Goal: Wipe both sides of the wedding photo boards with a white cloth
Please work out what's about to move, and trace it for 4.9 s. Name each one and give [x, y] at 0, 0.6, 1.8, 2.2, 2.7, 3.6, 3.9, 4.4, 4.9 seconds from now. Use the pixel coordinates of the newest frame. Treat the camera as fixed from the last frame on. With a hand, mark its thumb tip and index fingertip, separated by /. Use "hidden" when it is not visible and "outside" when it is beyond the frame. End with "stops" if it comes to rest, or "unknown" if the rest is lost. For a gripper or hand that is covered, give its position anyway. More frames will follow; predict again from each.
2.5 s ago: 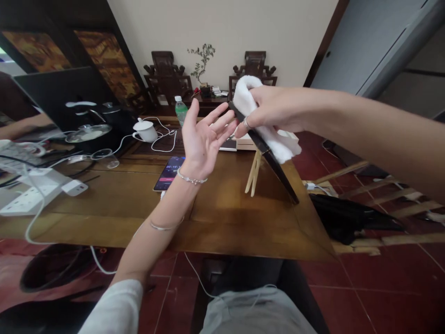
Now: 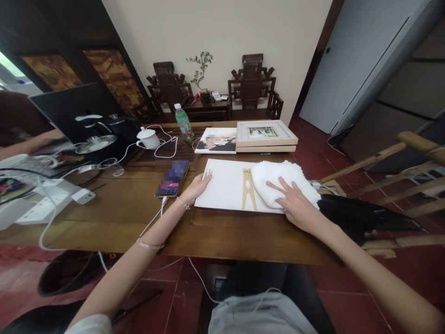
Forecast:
white cloth: [284, 184] [281, 178] [283, 189] [275, 166] [281, 185] [280, 184] [273, 162] [287, 196] [273, 165]
left hand: [219, 177]/[215, 178] [218, 183]/[208, 180] [221, 180]/[221, 169] stops
right hand: [293, 206]/[276, 209] [285, 196]/[270, 198] [288, 211]/[270, 211] [271, 183]/[260, 180] [276, 207]/[266, 206] [269, 201]/[263, 202] [258, 171]/[255, 167] [273, 214]/[271, 218] [258, 174]/[256, 171]

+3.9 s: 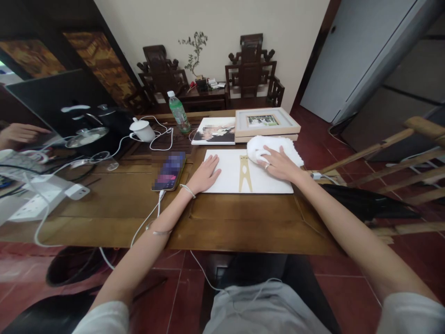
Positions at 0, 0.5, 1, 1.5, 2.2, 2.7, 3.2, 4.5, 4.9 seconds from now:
white cloth: [274, 152] [289, 187] [274, 155] [286, 180] [286, 183] [264, 154] [259, 184] [248, 157] [252, 186]
right hand: [259, 162]/[255, 158] [274, 205]/[272, 209] [259, 165]/[256, 162] [271, 196]/[269, 196] [277, 203]/[270, 205] [255, 168]/[243, 160] [255, 206]/[240, 205] [239, 176]/[231, 171] [241, 207]/[232, 205]

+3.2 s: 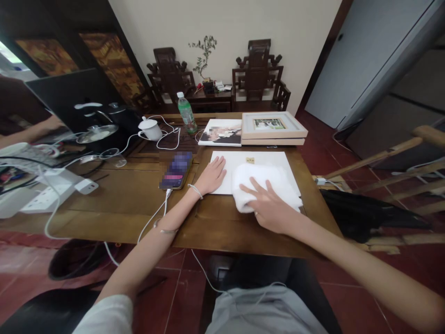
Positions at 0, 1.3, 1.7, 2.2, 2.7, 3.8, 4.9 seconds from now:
white cloth: [265, 187] [254, 160] [258, 189] [249, 163] [250, 173] [246, 155] [293, 188]
right hand: [260, 209]/[245, 208] [244, 179]/[236, 173] [246, 210]/[236, 207] [238, 182]/[231, 177] [240, 186]/[232, 183] [233, 160]/[227, 161] [296, 208]/[282, 212]

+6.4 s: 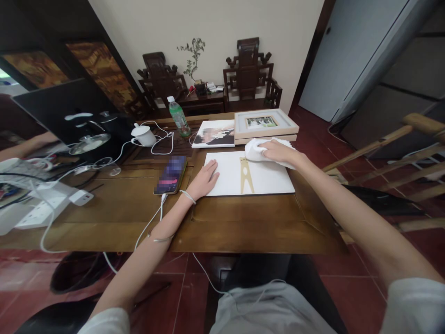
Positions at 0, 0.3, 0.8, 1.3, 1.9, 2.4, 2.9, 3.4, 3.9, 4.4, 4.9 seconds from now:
white cloth: [270, 151] [288, 181] [274, 156] [285, 181] [260, 172] [254, 161] [256, 186] [242, 159] [249, 187] [230, 171] [250, 163]
left hand: [219, 173]/[220, 164] [218, 173]/[220, 164] [218, 174]/[219, 164] [219, 173]/[220, 164] [218, 173]/[220, 164] [218, 173]/[221, 163] [218, 173]/[221, 164] [216, 173]/[220, 163] [217, 172]/[221, 163] [205, 158]/[211, 153] [219, 174]/[222, 163]
right hand: [266, 154]/[257, 156] [288, 192]/[276, 195] [265, 173]/[256, 169] [282, 202]/[270, 203] [248, 194]/[243, 194] [244, 178]/[236, 177] [246, 211]/[240, 209] [226, 178]/[223, 172] [238, 205]/[234, 205] [220, 194]/[216, 194] [242, 175]/[235, 173]

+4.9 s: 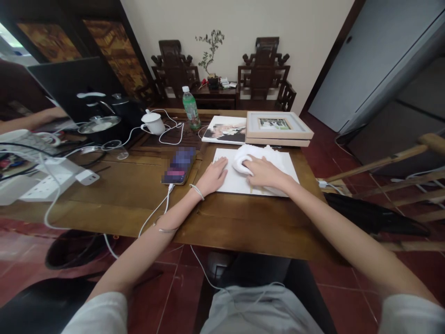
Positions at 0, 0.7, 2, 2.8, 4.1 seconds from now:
white cloth: [259, 163] [253, 149] [286, 163] [279, 151] [269, 192]
right hand: [251, 175]/[242, 172] [247, 148]/[242, 145] [284, 168]/[279, 169] [276, 151]/[273, 149] [271, 213]/[252, 215]

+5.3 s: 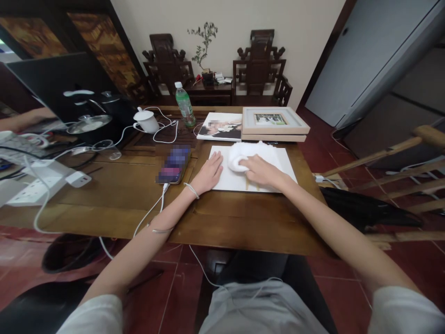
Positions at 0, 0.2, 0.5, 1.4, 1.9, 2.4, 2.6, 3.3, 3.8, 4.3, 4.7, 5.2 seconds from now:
white cloth: [254, 160] [252, 155] [257, 190] [253, 186] [243, 156] [247, 174] [253, 154] [259, 146] [290, 185] [278, 150] [292, 187] [278, 150]
left hand: [222, 168]/[225, 158] [222, 168]/[225, 158] [222, 168]/[225, 158] [221, 168]/[225, 159] [217, 157]/[218, 150] [222, 161]/[224, 154] [224, 168]/[228, 162] stops
right hand: [250, 171]/[238, 172] [244, 170]/[233, 166] [251, 207]/[237, 210] [249, 201]/[236, 204] [232, 168]/[223, 165] [250, 185]/[247, 190] [245, 160]/[239, 163] [254, 144]/[248, 145] [301, 195]/[301, 199] [274, 161]/[268, 162] [299, 200]/[297, 204] [275, 157]/[272, 156]

